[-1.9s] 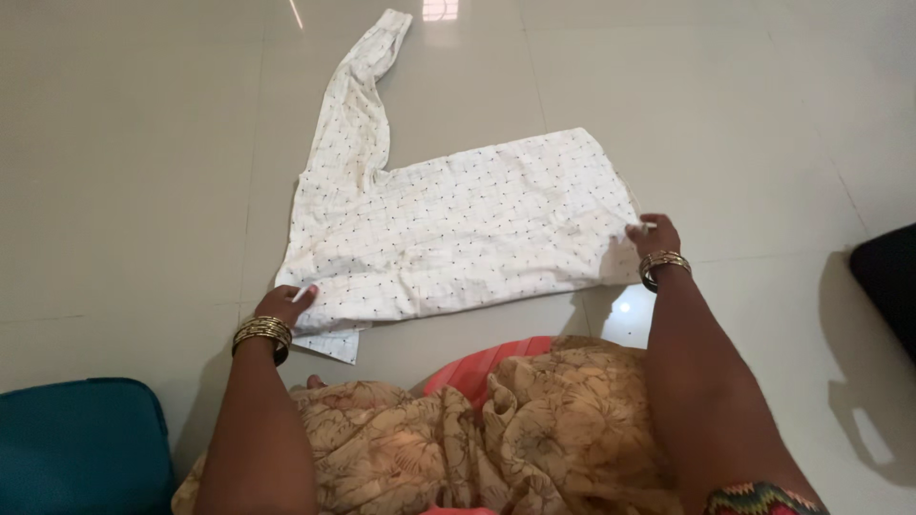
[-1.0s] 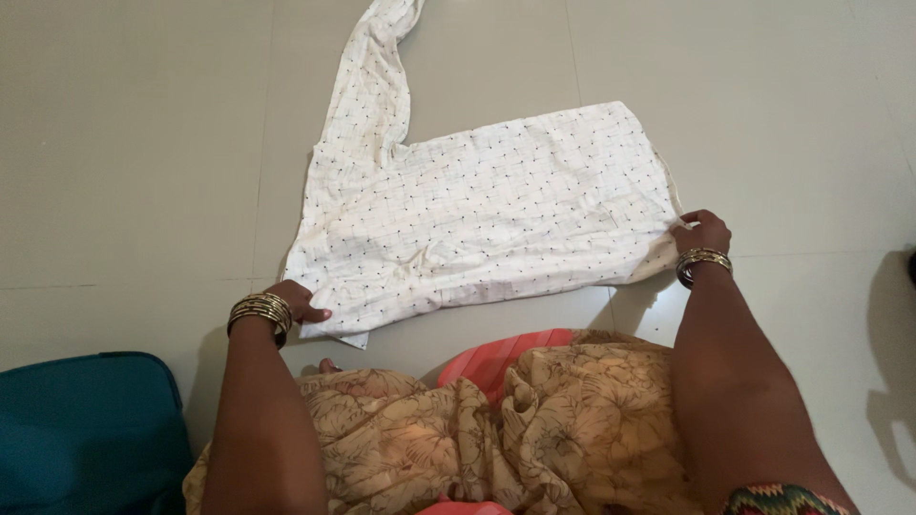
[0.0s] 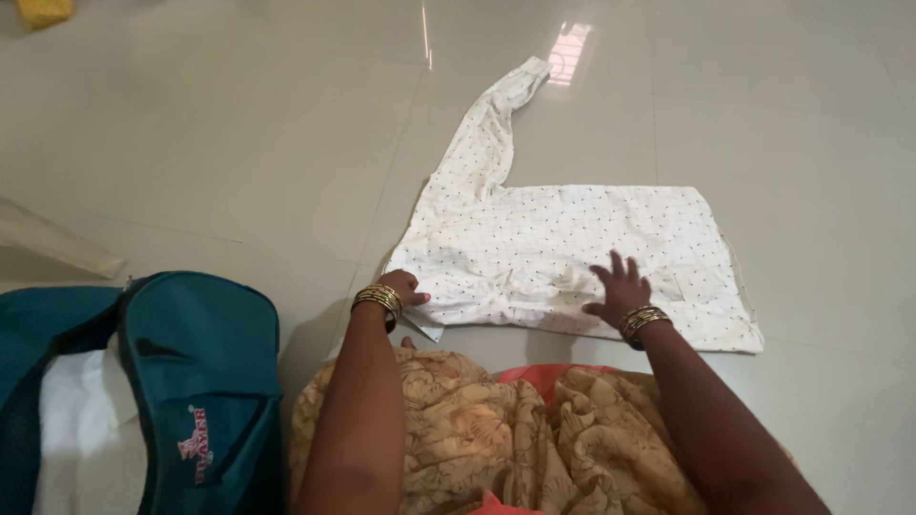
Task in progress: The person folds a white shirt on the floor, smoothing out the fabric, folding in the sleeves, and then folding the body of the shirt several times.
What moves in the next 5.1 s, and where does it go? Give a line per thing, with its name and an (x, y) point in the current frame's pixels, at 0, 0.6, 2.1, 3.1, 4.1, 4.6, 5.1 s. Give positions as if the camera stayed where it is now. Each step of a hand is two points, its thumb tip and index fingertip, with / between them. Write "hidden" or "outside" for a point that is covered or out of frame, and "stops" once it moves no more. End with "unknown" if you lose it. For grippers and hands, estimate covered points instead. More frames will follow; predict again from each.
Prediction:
left hand: (427, 302)/(411, 297) (430, 321)/(413, 307) (437, 312)/(417, 297) unknown
right hand: (587, 310)/(597, 266) (576, 364)/(579, 328) (558, 363)/(559, 333) (558, 364)/(559, 333) (560, 363)/(560, 333) (544, 346)/(545, 317) (458, 271)/(462, 258)

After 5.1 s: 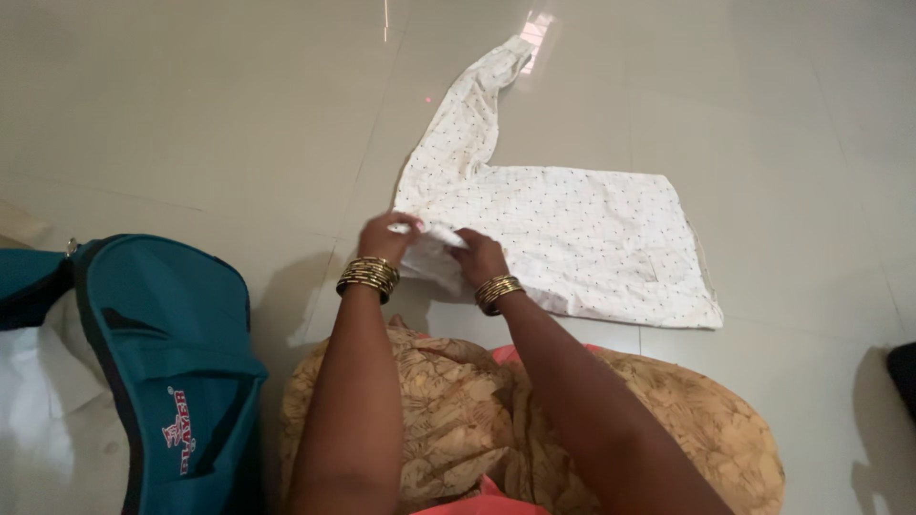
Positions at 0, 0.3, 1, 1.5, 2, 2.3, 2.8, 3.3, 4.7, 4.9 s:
left hand: (422, 237)/(419, 233) (377, 223)/(369, 244) (375, 238)/(361, 261) (375, 233)/(361, 258) (375, 232)/(365, 252) (371, 239)/(357, 261) (373, 228)/(352, 249) (411, 279)/(397, 264) (411, 265)/(409, 264) (407, 267)/(404, 265)
right hand: (449, 249)/(452, 237) (449, 261)/(449, 239) (600, 314)/(602, 290) (573, 320)/(573, 295) (575, 322)/(573, 296) (562, 307)/(576, 266) (537, 295)/(552, 260) (546, 290)/(543, 279) (584, 234)/(593, 218) (584, 226)/(593, 202)

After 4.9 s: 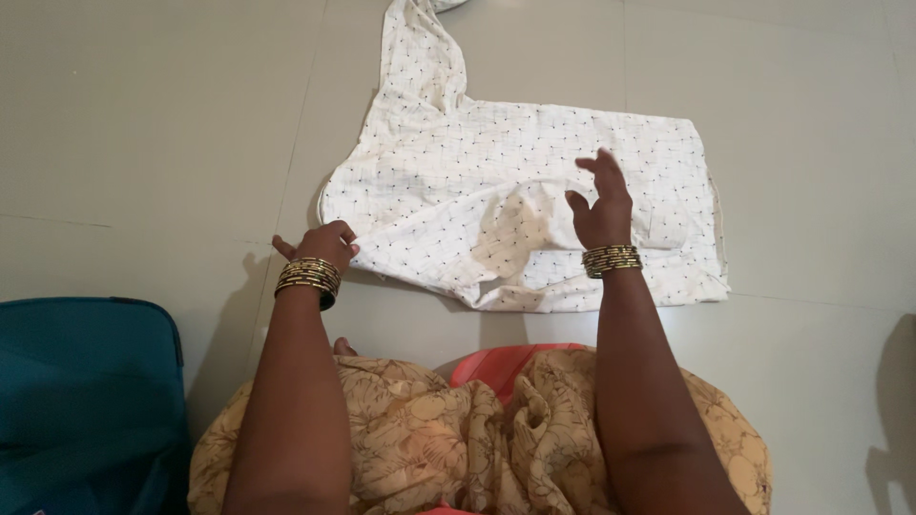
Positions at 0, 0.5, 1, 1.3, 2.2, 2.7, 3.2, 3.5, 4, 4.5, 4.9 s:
white patterned long-sleeved shirt: (511, 197) (510, 199) (509, 197) (512, 206) (511, 205) (507, 207) (499, 203) (499, 209) (502, 214) (507, 220) (512, 199)
left hand: (354, 249)/(352, 246) (355, 250)/(352, 246) (355, 247)/(352, 246) (355, 252)/(353, 250) (354, 262)/(344, 265) (359, 250)/(350, 257) (372, 251)/(354, 250) (370, 256)/(346, 253) (356, 253)/(334, 249) (355, 274)/(328, 259) (359, 239)/(340, 231)
right hand: (569, 194)/(579, 164) (496, 289)/(509, 283) (477, 312)/(481, 289) (509, 279)/(509, 275) (690, 207)/(722, 213) (798, 163)/(826, 169) (572, 295)/(572, 253) (567, 346)/(556, 319) (568, 329)/(556, 297) (634, 328)/(634, 318) (672, 240)/(681, 237)

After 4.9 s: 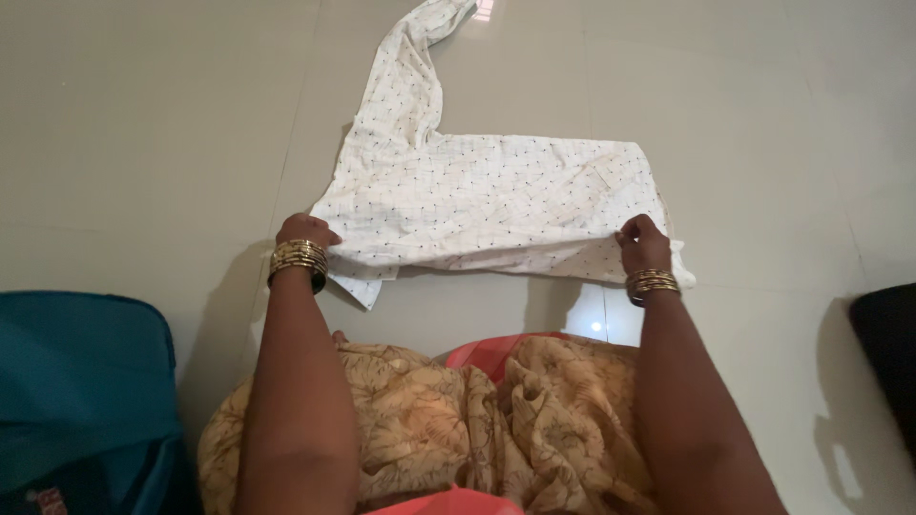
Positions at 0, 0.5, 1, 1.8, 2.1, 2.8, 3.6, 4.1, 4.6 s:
white patterned long-sleeved shirt: (479, 206) (483, 204) (479, 209) (476, 221) (447, 214) (436, 206) (446, 207) (438, 209) (439, 205)
left hand: (340, 246)/(321, 239) (332, 220)/(314, 223) (342, 253)/(315, 252) (412, 288)/(393, 270) (373, 258)/(366, 238) (382, 259)/(366, 224) (401, 262)/(388, 261) (405, 254)/(396, 256) (401, 241)/(394, 244)
right hand: (617, 237)/(625, 235) (581, 242)/(594, 219) (608, 241)/(615, 245) (539, 295)/(539, 289) (504, 279)/(499, 257) (598, 302)/(589, 285) (598, 281)/(609, 273) (597, 277)/(607, 276) (589, 245)/(595, 231)

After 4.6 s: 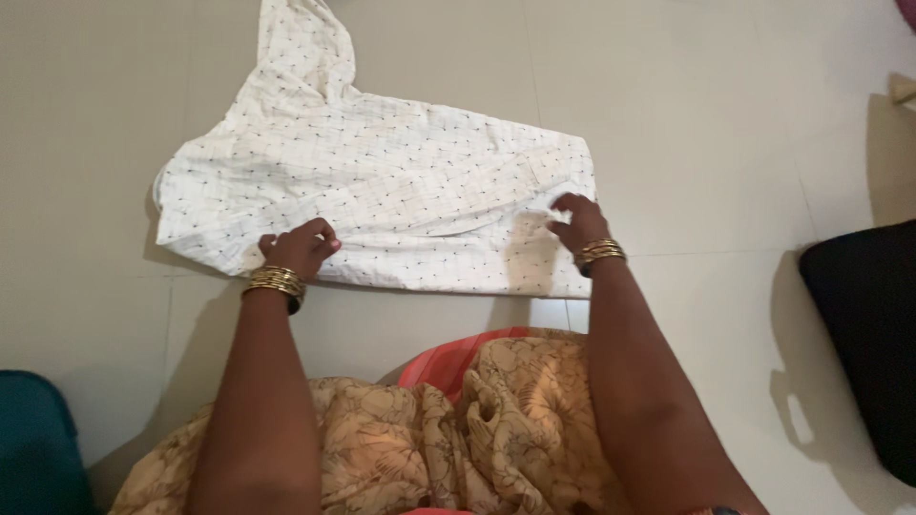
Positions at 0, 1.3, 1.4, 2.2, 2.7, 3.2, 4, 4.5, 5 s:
white patterned long-sleeved shirt: (375, 196) (377, 210) (372, 209) (370, 207) (368, 211) (372, 209) (381, 204) (388, 195) (406, 230)
left hand: (336, 242)/(328, 246) (334, 251)/(325, 250) (333, 251)/(323, 250) (328, 252)/(319, 252) (328, 253)/(320, 252) (326, 244)/(318, 243) (325, 219)/(315, 213) (366, 250)/(316, 213) (385, 297)/(348, 267)
right hand: (546, 226)/(552, 209) (547, 266)/(546, 263) (547, 260)/(549, 247) (580, 230)/(590, 229) (495, 296)/(494, 273) (507, 271)/(513, 265) (495, 256)/(523, 268) (504, 275)/(526, 268) (552, 257)/(561, 224)

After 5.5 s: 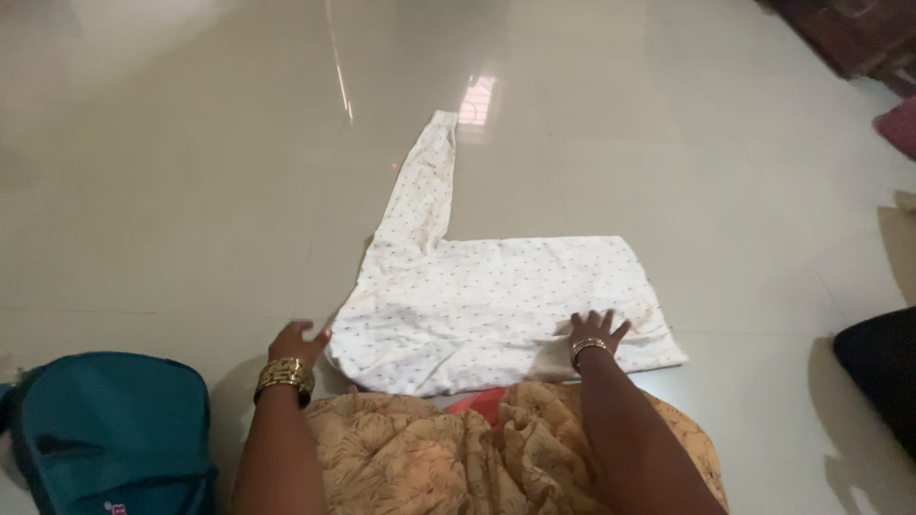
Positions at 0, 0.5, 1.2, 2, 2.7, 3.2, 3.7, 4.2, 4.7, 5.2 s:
white patterned long-sleeved shirt: (490, 310) (487, 313) (469, 303) (474, 331) (455, 322) (475, 321) (479, 331) (477, 317) (471, 317) (464, 311)
left hand: (336, 328)/(313, 319) (362, 317)/(339, 303) (379, 304)/(355, 287) (390, 298)/(392, 285) (331, 278)/(398, 270) (373, 289)/(362, 273) (360, 283)/(366, 283) (356, 280)/(363, 276) (360, 277)/(360, 274) (353, 262)/(338, 253)
right hand: (578, 337)/(573, 313) (478, 366)/(471, 319) (417, 223)/(447, 203) (410, 269)/(406, 270) (464, 311)/(445, 292) (590, 307)/(582, 301) (495, 270)/(499, 269) (515, 276)/(513, 278) (446, 256)/(444, 244) (578, 350)/(589, 329)

